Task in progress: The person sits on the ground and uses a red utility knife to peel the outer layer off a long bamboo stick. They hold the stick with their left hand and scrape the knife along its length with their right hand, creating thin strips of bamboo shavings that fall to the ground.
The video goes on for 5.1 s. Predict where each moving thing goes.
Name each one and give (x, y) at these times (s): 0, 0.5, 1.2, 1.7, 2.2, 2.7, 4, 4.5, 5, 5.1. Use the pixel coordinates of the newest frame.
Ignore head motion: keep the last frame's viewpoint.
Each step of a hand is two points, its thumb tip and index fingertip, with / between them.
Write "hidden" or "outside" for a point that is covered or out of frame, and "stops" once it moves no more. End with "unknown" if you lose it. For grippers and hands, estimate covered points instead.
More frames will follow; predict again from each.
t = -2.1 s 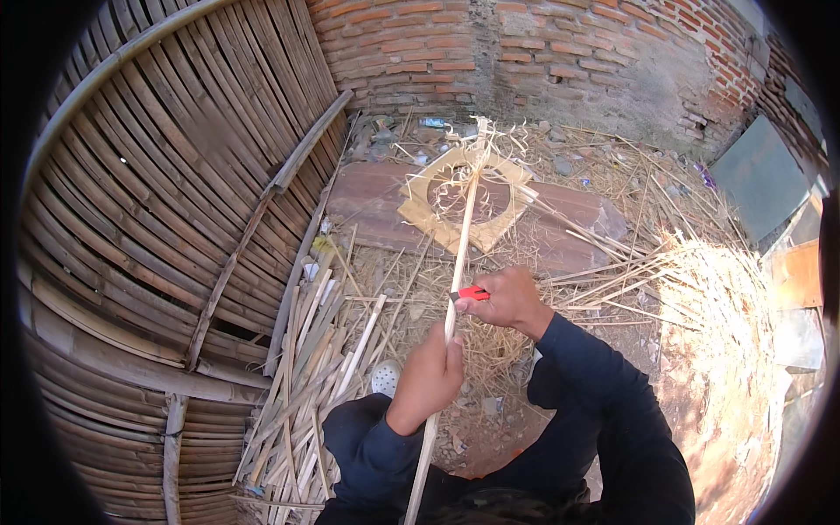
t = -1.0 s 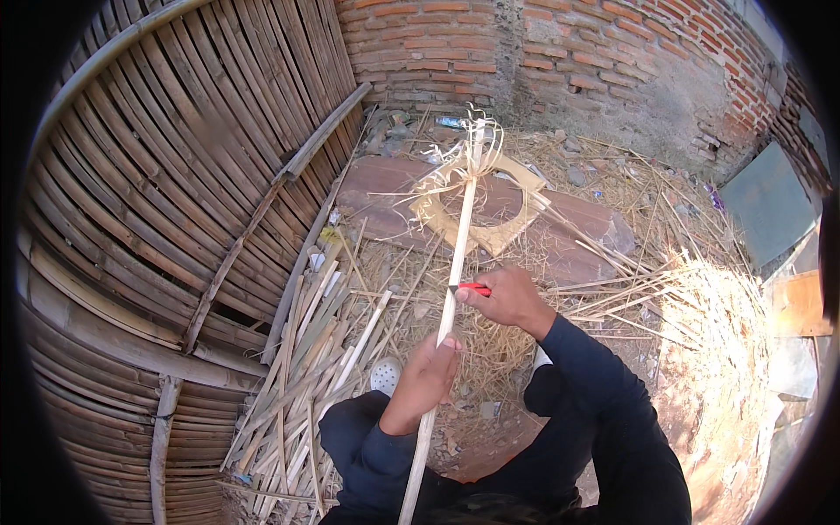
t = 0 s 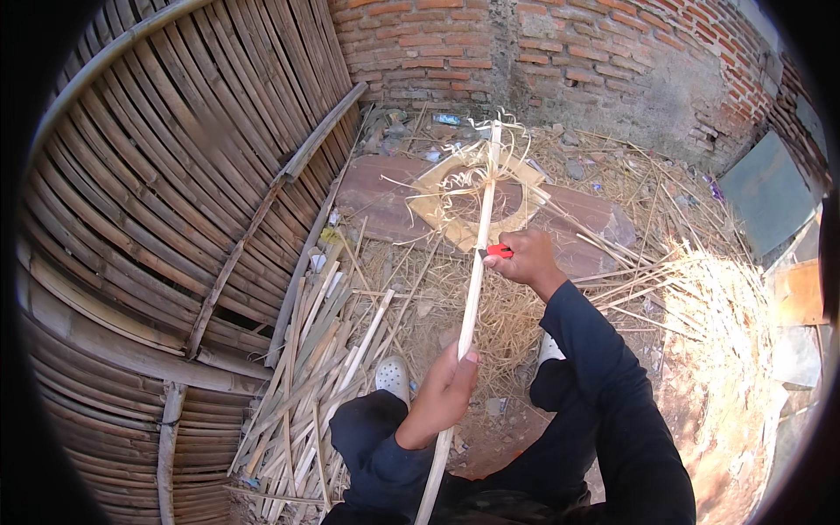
long bamboo stick: (470, 312) (478, 315) (455, 314) (466, 315) (517, 327) (458, 314) (486, 323) (481, 329) (446, 329) (444, 327)
red utility knife: (499, 252) (520, 234) (478, 301) (493, 268) (562, 198) (483, 314) (525, 217) (520, 233) (478, 287) (468, 312)
left hand: (474, 354)/(478, 368) (473, 342)/(484, 358) (446, 338)/(455, 355) (456, 346)/(463, 366) (499, 372)/(504, 395) (450, 345)/(463, 366) (474, 373)/(481, 395) (469, 364)/(477, 385) (441, 360)/(451, 378) (439, 360)/(449, 379)
right hand: (484, 250)/(507, 248) (500, 230)/(520, 251) (463, 313)/(492, 297) (474, 282)/(501, 269) (558, 192)/(560, 222) (472, 316)/(501, 302) (504, 234)/(523, 235) (509, 223)/(524, 253) (459, 310)/(479, 297) (455, 323)/(473, 306)

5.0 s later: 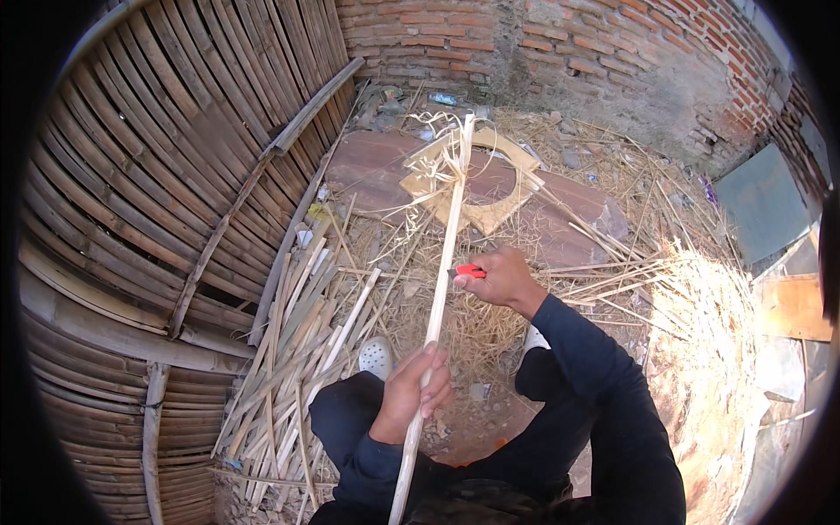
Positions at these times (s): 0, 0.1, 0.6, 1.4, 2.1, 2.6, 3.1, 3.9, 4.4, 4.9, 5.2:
long bamboo stick: (436, 314) (434, 311) (445, 317) (440, 316) (438, 314) (473, 325) (446, 321) (446, 320) (471, 332) (440, 320) (436, 317)
red utility knife: (470, 272) (458, 297) (480, 241) (466, 299) (467, 267) (522, 211) (496, 261) (475, 267) (519, 213) (495, 252) (461, 303)
left hand: (429, 346)/(439, 365) (428, 345)/(437, 365) (439, 350)/(446, 370) (434, 347)/(444, 365) (440, 351)/(445, 368) (475, 368)/(479, 377) (442, 344)/(452, 362) (444, 350)/(453, 366) (470, 367)/(468, 385) (440, 353)/(454, 345) (433, 350)/(440, 324)
right hand: (450, 294)/(470, 282) (445, 308)/(464, 291) (462, 253)/(488, 245) (451, 315)/(480, 300) (451, 280)/(478, 263) (502, 212)/(522, 217) (474, 258)/(497, 278) (456, 283)/(486, 267) (500, 212)/(522, 221) (472, 251)/(497, 271) (445, 321)/(477, 308)

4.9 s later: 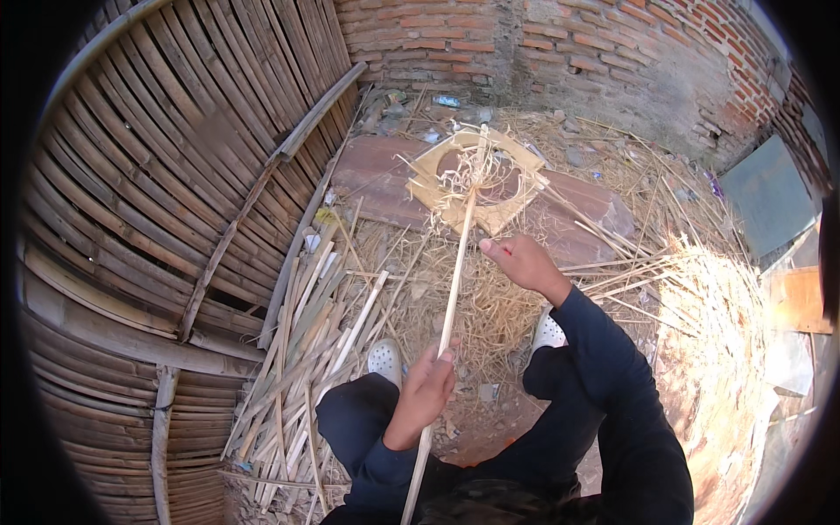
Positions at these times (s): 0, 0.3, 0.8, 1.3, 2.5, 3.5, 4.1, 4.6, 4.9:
long bamboo stick: (449, 318) (445, 315) (449, 312) (472, 314) (447, 313) (459, 322) (451, 335) (441, 317) (445, 319)
red utility knife: (504, 251) (470, 302) (472, 291) (503, 239) (480, 252) (495, 250) (489, 241) (483, 266) (475, 272)
left hand: (449, 350)/(464, 343) (442, 348)/(449, 322) (448, 349)/(448, 320) (471, 363)/(463, 329) (444, 348)/(452, 320) (451, 357)/(454, 326) (451, 366)/(448, 332) (436, 364)/(446, 336) (440, 363)/(450, 334)
right hand: (481, 250)/(507, 269) (455, 319)/(486, 306) (455, 301)/(468, 290) (487, 239)/(511, 245) (464, 263)/(491, 252) (473, 268)/(500, 268) (474, 245)/(500, 249) (463, 270)/(492, 274) (457, 288)/(487, 279)

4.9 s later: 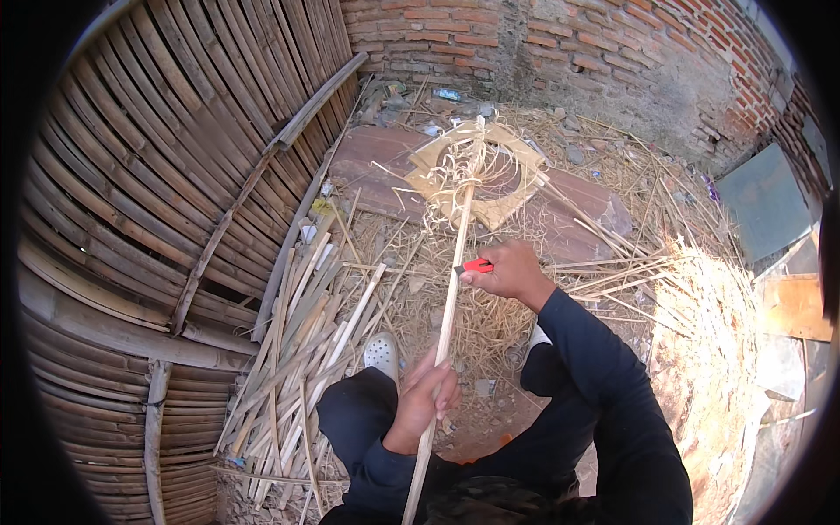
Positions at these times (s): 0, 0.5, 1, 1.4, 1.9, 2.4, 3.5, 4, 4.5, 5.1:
long bamboo stick: (448, 315) (465, 323) (449, 320) (472, 332) (472, 315) (466, 277) (466, 295) (444, 287) (459, 301) (481, 302)
red utility knife: (476, 266) (501, 246) (473, 283) (516, 215) (501, 236) (498, 245) (524, 212) (474, 274) (503, 215) (526, 197)
left hand: (444, 360)/(453, 329) (461, 370)/(461, 337) (450, 365)/(454, 335) (474, 382)/(472, 345) (462, 362)/(481, 350) (479, 285)/(481, 290) (469, 317)/(477, 327) (439, 312)/(454, 322) (453, 324)/(465, 339) (470, 335)/(478, 353)
right hand: (459, 283)/(488, 274) (479, 252)/(504, 260) (458, 300)/(486, 282) (498, 219)/(519, 224) (481, 240)/(491, 262) (482, 251)/(499, 256) (504, 208)/(521, 228) (457, 290)/(481, 279) (476, 224)/(496, 231) (501, 208)/(521, 214)

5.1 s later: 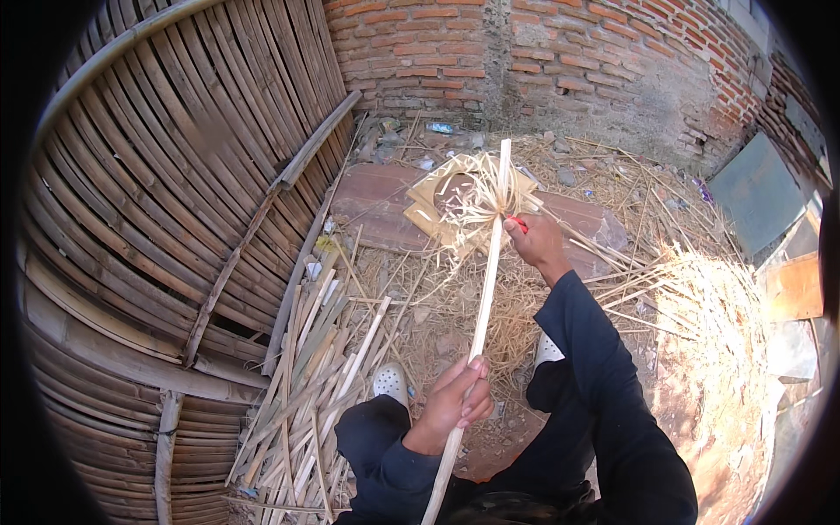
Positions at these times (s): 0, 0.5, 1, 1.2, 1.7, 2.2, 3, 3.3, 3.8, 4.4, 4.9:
long bamboo stick: (482, 324) (443, 327) (466, 334) (449, 328) (461, 333) (452, 339) (470, 340) (439, 330) (466, 330) (482, 335) (438, 336)
red utility knife: (518, 224) (481, 287) (499, 248) (472, 305) (493, 249) (486, 254) (505, 237) (457, 337) (499, 267) (514, 235) (478, 316)
left hand: (473, 356)/(483, 371) (446, 344)/(459, 358) (461, 356)/(473, 369) (452, 356)/(461, 369) (465, 363)/(474, 370) (453, 358)/(464, 369) (463, 367)/(474, 380) (432, 357)/(444, 371) (455, 361)/(459, 380) (472, 368)/(477, 387) (433, 354)/(445, 368)
right hand: (496, 236)/(516, 240) (467, 292)/(486, 298) (476, 264)/(498, 266) (458, 307)/(480, 298) (475, 261)/(499, 257) (478, 234)/(491, 275) (486, 241)/(509, 256) (448, 344)/(471, 327) (475, 285)/(499, 281) (502, 239)/(522, 243) (461, 320)/(486, 326)

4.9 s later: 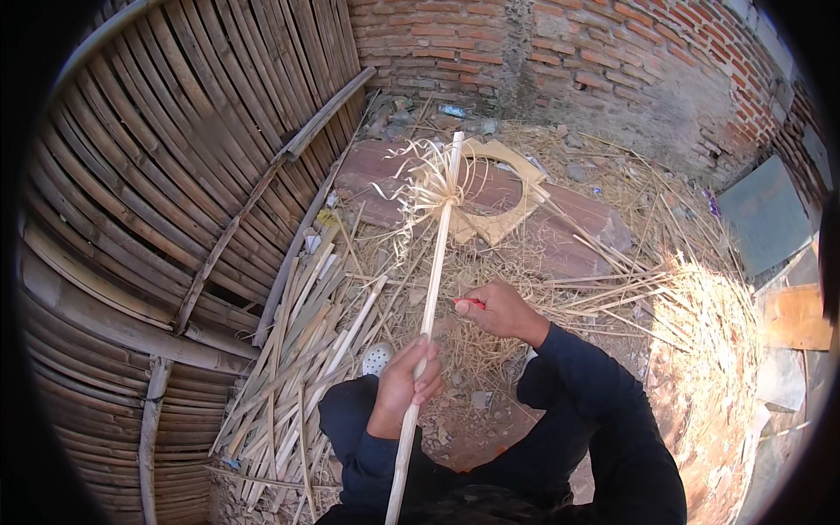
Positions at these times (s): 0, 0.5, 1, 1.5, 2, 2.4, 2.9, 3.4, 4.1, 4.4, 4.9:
long bamboo stick: (428, 320) (434, 322) (431, 324) (448, 325) (444, 326) (454, 336) (446, 297) (456, 304) (470, 315) (435, 312) (444, 311)
red utility knife: (471, 303) (455, 309) (453, 312) (486, 247) (472, 279) (499, 230) (470, 274) (483, 257) (515, 210) (462, 296) (469, 281)
left hand: (422, 339)/(433, 354) (429, 344)/(435, 362) (425, 350)/(432, 369) (437, 355)/(439, 376) (439, 357)/(444, 378) (453, 350)/(460, 370) (448, 305)/(457, 328) (451, 313)/(458, 336) (469, 329)/(471, 353) (435, 314)/(444, 334) (448, 324)/(453, 339)
right hand: (454, 306)/(479, 314) (440, 320)/(471, 307) (444, 320)/(465, 306) (464, 261)/(493, 262) (460, 280)/(484, 269) (485, 222)/(502, 245) (455, 276)/(480, 274) (462, 271)/(486, 263) (504, 209)/(515, 239) (448, 302)/(478, 305) (453, 299)/(476, 285)

